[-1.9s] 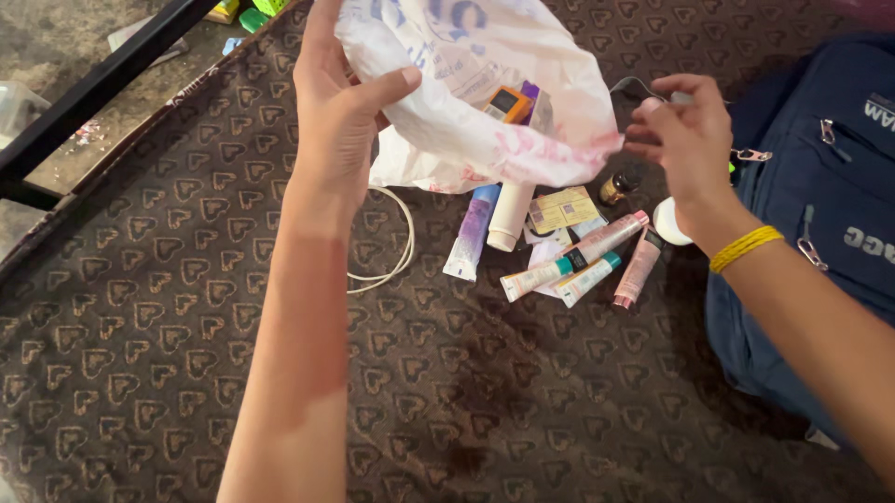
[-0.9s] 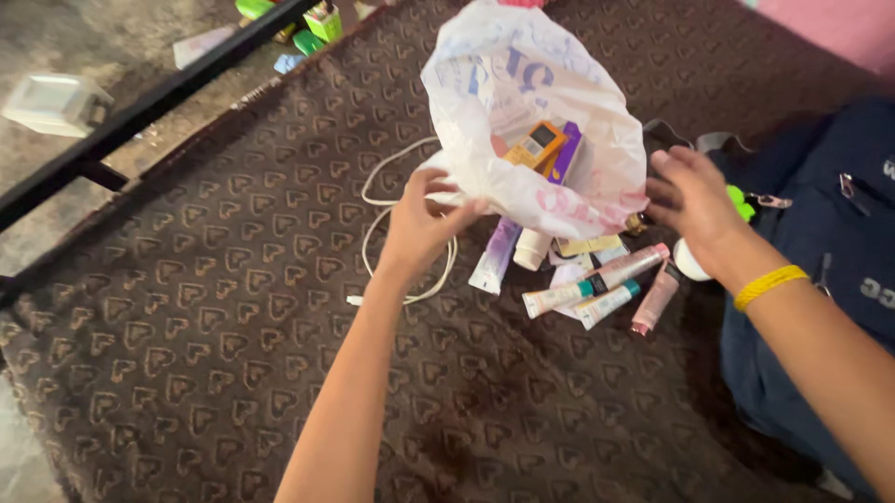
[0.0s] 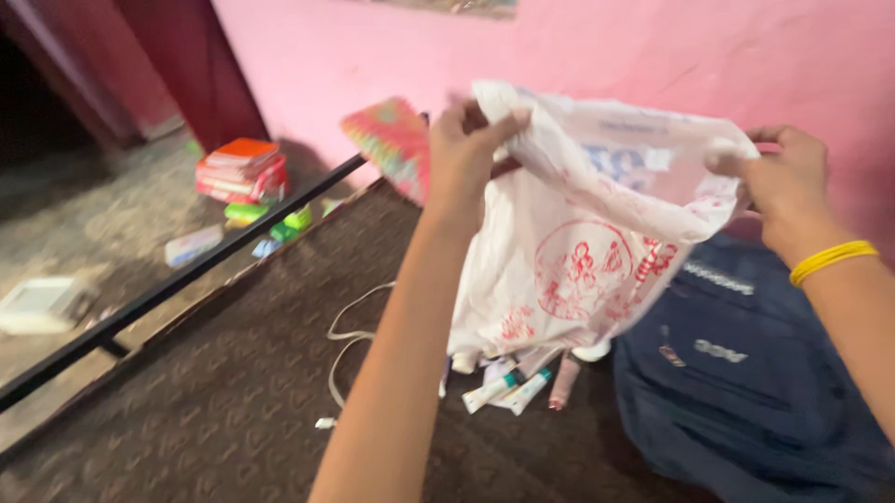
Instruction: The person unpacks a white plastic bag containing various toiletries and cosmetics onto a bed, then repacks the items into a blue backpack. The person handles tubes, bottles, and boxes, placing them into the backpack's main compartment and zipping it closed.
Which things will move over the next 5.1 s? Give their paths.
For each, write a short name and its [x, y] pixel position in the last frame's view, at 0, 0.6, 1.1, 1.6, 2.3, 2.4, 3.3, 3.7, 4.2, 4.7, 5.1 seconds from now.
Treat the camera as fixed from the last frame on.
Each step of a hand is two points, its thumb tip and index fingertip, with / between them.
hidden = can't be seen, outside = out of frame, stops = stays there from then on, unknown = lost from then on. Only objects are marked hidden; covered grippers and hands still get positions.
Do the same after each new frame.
white plastic bag with red print: [587, 224] [711, 286] [781, 317] [744, 315] [733, 377] [727, 390] [656, 429] [647, 414] [853, 386] outside outside
navy blue backpack: [734, 363] [734, 363] [734, 363] [734, 363] [734, 363] [734, 363] [734, 363] [734, 363] [734, 363] [688, 375] [674, 350]
left hand: [523, 116]/[511, 106] [627, 200]/[626, 187] [633, 224]/[643, 212] [647, 228]/[655, 221] [575, 311]/[581, 258] [564, 347]/[587, 278] [575, 381]/[547, 386] [577, 362]/[577, 363] [738, 298]/[774, 298] [680, 455]/[669, 443] [686, 399]/[666, 397]
right hand: [715, 166]/[733, 144] [859, 305]/[842, 317] outside outside outside outside [716, 416]/[755, 386] [715, 420]/[752, 418] [804, 429]/[795, 422] outside outside

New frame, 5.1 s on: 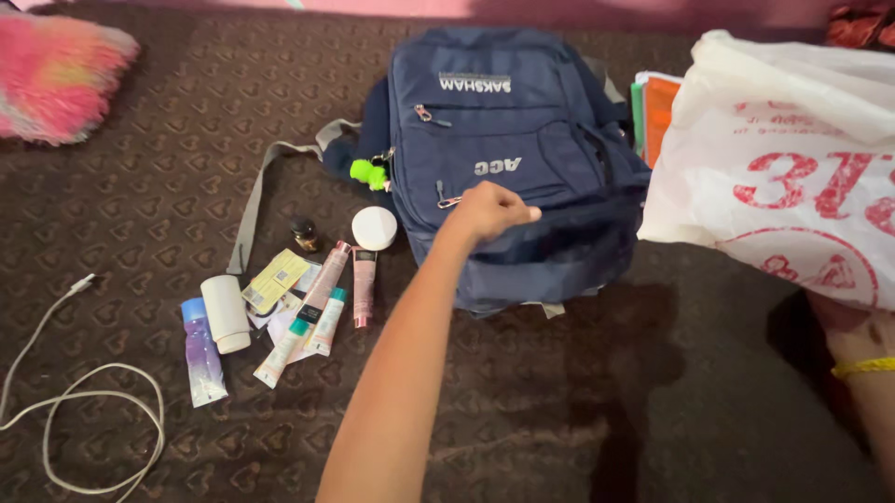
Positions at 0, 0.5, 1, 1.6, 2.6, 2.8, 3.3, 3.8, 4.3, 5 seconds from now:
white plastic bag with red print: [783, 168] [708, 179] [514, 250] hidden hidden hidden hidden hidden hidden hidden
navy blue backpack: [510, 168] [511, 160] [550, 146] [508, 200] [496, 210] [497, 216] [497, 216] [497, 216] [509, 210] [524, 253]
long pink tube with black label: [323, 284] [323, 284] [323, 284] [323, 284] [323, 284] [323, 284] [315, 292] [304, 277] [269, 251] [343, 281]
short pink tube: [364, 288] [364, 288] [364, 288] [364, 288] [364, 288] [357, 294] [348, 303] [348, 292] [319, 238] [390, 266]
left hand: [535, 214]/[517, 220] outside [604, 87]/[587, 107] [565, 269]/[561, 261] [493, 309]/[498, 299] [405, 299]/[390, 281] [384, 331]/[355, 315] [378, 305]/[352, 292] [367, 253]/[362, 259] [446, 260]/[455, 240]
right hand: [816, 276]/[770, 255] [785, 212]/[753, 176] [562, 162]/[563, 149] [632, 230]/[646, 177] [601, 276]/[576, 248] [574, 251]/[549, 230] [535, 254]/[522, 240] [545, 266]/[540, 252] [550, 361]/[527, 335] [509, 271]/[518, 250]

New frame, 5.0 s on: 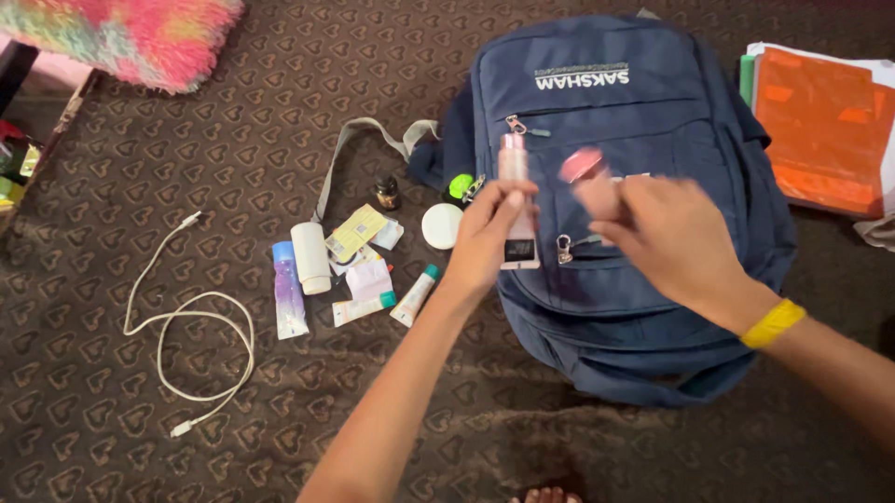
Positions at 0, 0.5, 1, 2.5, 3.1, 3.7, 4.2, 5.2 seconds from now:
navy blue backpack: [629, 203] [629, 203] [614, 208] [631, 211] [631, 211] [593, 214] [603, 244] [623, 259]
long pink tube with black label: [516, 203] [697, 210] [819, 259] hidden hidden hidden [644, 208] [644, 208]
short pink tube: [593, 186] [727, 200] [784, 235] hidden hidden hidden [562, 192] [620, 255]
white tube with teal cap: [415, 296] [415, 296] [415, 296] [415, 296] [501, 217] [828, 241] [701, 215] [664, 267]
left hand: [530, 206]/[540, 185] [670, 306]/[675, 184] [548, 97]/[545, 82] [454, 244]/[443, 243] [514, 250]/[485, 235] [558, 228]/[552, 170] [541, 82]/[538, 67] [539, 194]/[555, 159]
right hand: [599, 224]/[612, 201] [675, 213]/[673, 189] [774, 236]/[768, 200] [697, 149]/[721, 102] [633, 196]/[607, 188] [863, 210]/[819, 208] [688, 227]/[699, 195] [660, 288]/[651, 245]

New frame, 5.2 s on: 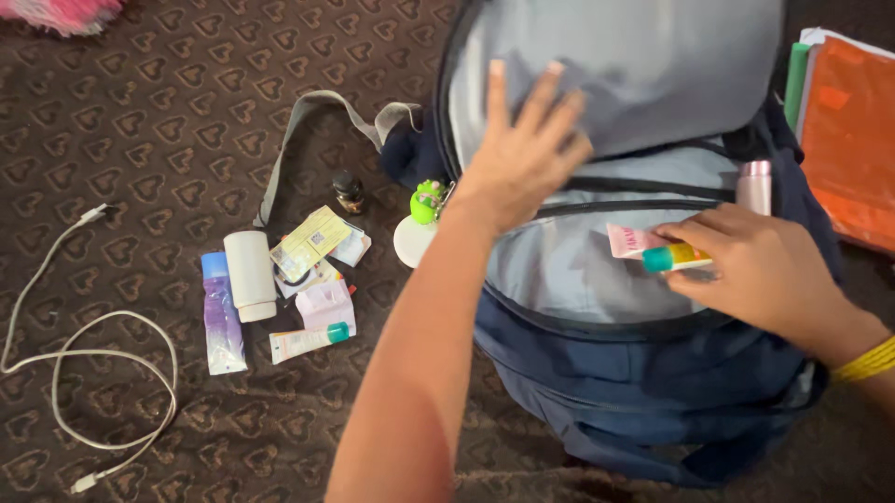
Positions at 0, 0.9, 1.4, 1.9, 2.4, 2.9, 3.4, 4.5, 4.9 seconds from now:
navy blue backpack: [636, 245] [627, 233] [621, 233] [628, 218] [633, 216] [595, 227] [610, 187] [616, 218] [632, 230]
long pink tube with black label: [755, 189] [755, 189] [615, 266] hidden hidden hidden hidden hidden hidden
white tube with teal cap: [680, 256] [580, 201] hidden hidden hidden hidden hidden hidden hidden
white and peach tube with teal cap: [309, 341] [309, 341] [309, 341] [309, 341] [309, 341] [309, 341] [363, 273] [650, 236] [634, 236]
left hand: [549, 170]/[571, 134] [565, 101]/[565, 81] [554, 113]/[551, 106] [515, 129]/[524, 118] [453, 190]/[463, 161] [462, 192]/[449, 196] [372, 278]/[368, 250] [532, 70]/[537, 38] [538, 194]/[567, 88]
right hand: [668, 276]/[662, 232] [610, 221]/[619, 157] [612, 280]/[626, 262] [635, 186]/[629, 168] [465, 220]/[471, 203] [495, 266]/[483, 223] [564, 292]/[533, 261] [641, 232]/[636, 209] [632, 246]/[626, 220]

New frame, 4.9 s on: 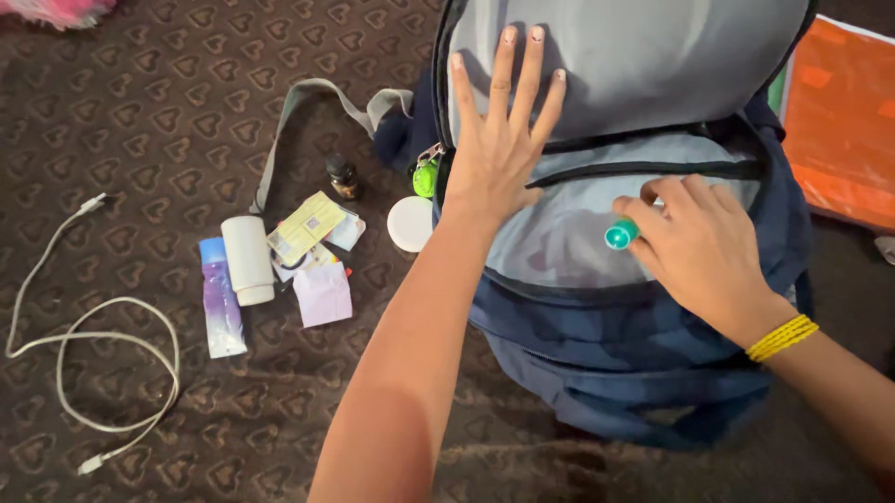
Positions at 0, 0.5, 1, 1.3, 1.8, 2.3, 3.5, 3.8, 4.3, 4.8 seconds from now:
navy blue backpack: [629, 224] [624, 241] [624, 225] [638, 226] [638, 226] [638, 226] [647, 245] [647, 250] [631, 235] [643, 233]
white and peach tube with teal cap: [629, 231] [633, 160] hidden hidden hidden hidden hidden hidden hidden hidden
purple tube with blue cap: [220, 298] [220, 298] [220, 298] [220, 298] [223, 272] [697, 203] [702, 224] [589, 199] hidden hidden
left hand: [532, 187]/[559, 74] [541, 96]/[565, 57] [517, 137]/[542, 97] [407, 226]/[411, 213] [273, 258]/[242, 274] [600, 184]/[568, 147] [534, 128]/[583, 48] [539, 126]/[572, 47] [486, 173]/[538, 122] [472, 202]/[504, 126]
right hand: [631, 241]/[624, 213] [632, 178]/[639, 152] [592, 201]/[569, 182] [622, 172]/[600, 165] [613, 192]/[600, 187] [639, 154]/[614, 130] [664, 229]/[682, 203] [627, 192]/[600, 164] [479, 232]/[477, 212] [486, 224]/[490, 215]

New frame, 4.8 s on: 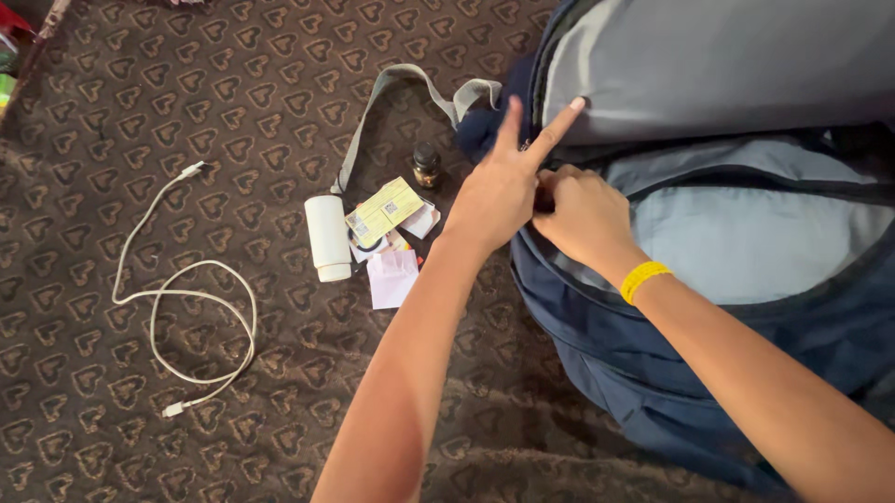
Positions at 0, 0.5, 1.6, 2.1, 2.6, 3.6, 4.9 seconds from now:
navy blue backpack: [720, 238] [712, 251] [732, 247] [746, 250] [729, 264] [691, 235] [687, 228]
left hand: [525, 181]/[574, 100] [535, 188]/[562, 87] [552, 142]/[502, 113] [564, 116]/[527, 72] [650, 149]/[558, 90] [494, 201]/[519, 161] [524, 187]/[521, 181]
right hand: [536, 207]/[542, 197] [573, 211]/[570, 201] [663, 186]/[646, 170] [769, 173]/[745, 156] [715, 176]/[704, 151] outside [650, 256]/[636, 248]

